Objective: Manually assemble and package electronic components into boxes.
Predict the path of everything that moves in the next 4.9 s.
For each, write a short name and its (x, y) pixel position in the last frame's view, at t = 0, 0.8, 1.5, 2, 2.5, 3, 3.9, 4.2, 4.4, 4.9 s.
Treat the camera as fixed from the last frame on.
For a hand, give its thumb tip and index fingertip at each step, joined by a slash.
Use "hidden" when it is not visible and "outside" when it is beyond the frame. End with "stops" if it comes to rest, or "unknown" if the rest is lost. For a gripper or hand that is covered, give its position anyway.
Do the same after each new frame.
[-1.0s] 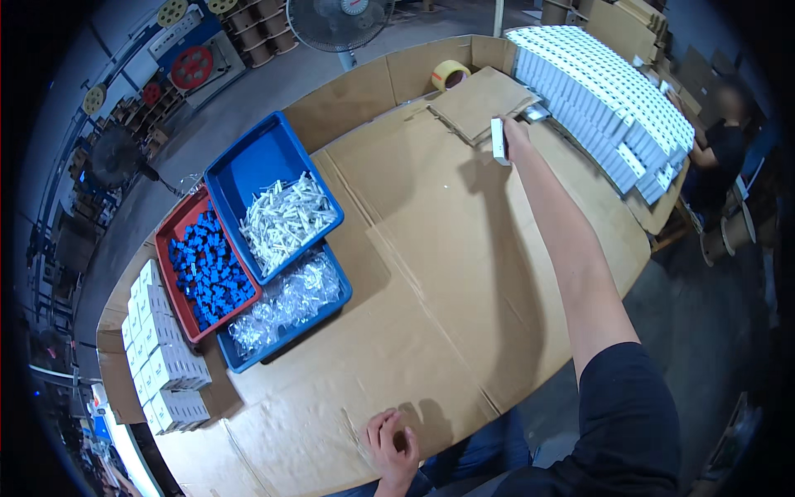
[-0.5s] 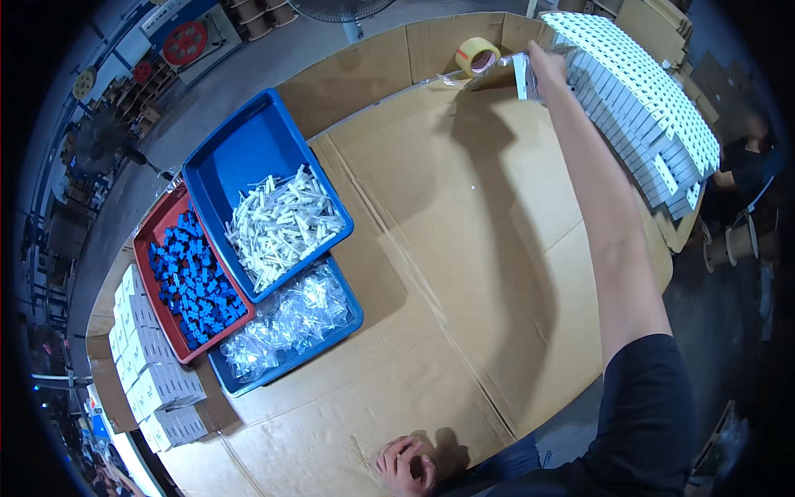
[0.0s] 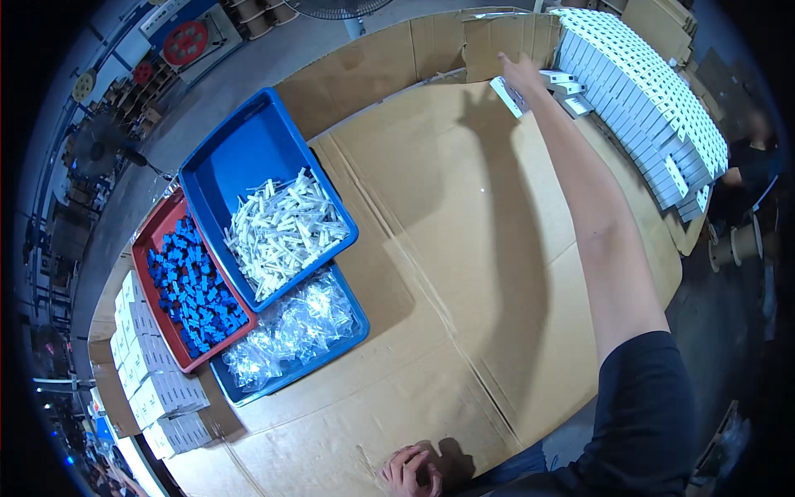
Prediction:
small white box: (508, 96) (567, 103) stops
brown cardboard piece: (499, 47) (502, 54) (499, 49) (503, 55) (501, 54) (504, 73) (488, 57) (496, 59) stops
small white box: (554, 76) (554, 76) (554, 76) (554, 76) (554, 76) (554, 76) (541, 68) stops
small white box: (565, 87) (565, 87) (565, 87) (565, 87) (565, 87) (565, 87) (550, 72) stops
small white box: (575, 106) (575, 106) (575, 106) (575, 106) (575, 106) (578, 104) (560, 76) stops
left hand: (431, 464)/(425, 452) (429, 463)/(423, 454) (426, 461)/(422, 451) (426, 463)/(422, 454) (500, 147)/(483, 124) (487, 49)/(449, 36) (471, 73)/(456, 73) (475, 80)/(464, 79) (480, 75)/(469, 89) (476, 71)/(467, 79)
right hand: (500, 55)/(520, 55) (520, 43)/(535, 9) (532, 32)/(525, 9) (521, 36)/(523, 13) (545, 65)/(543, 46) (570, 113)/(587, 116) (542, 78)/(571, 74) (537, 80)/(568, 76) (542, 79)/(574, 76) (539, 77)/(575, 81)

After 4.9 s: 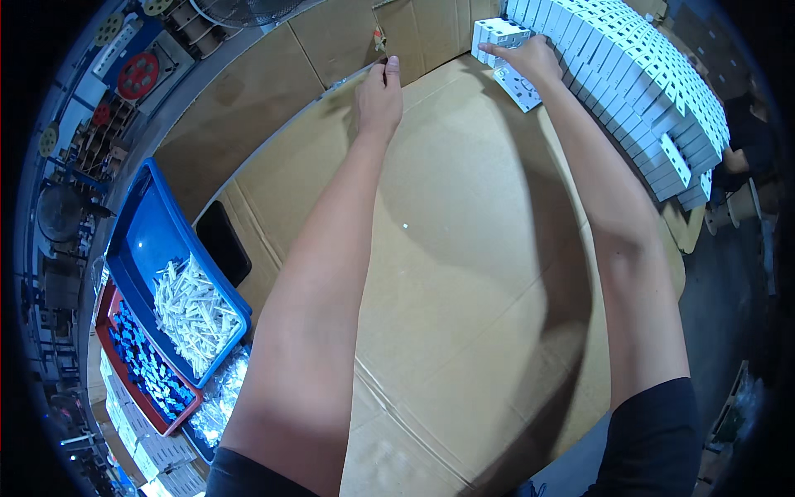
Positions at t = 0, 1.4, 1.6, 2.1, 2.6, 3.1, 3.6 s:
small white box: (517, 87) (542, 76) (531, 69) (519, 53) stops
left hand: (395, 59)/(390, 71) (399, 57)/(376, 61) (400, 59)/(376, 59) (401, 59)/(376, 61) (400, 57)/(374, 59) (399, 56)/(373, 59) (414, 75)/(361, 55)
right hand: (484, 50)/(534, 48) (552, 77)/(563, 60) (521, 75)/(555, 55) (502, 59)/(537, 46) (500, 60)/(531, 54) (495, 61)/(540, 52) (493, 60)/(539, 51)

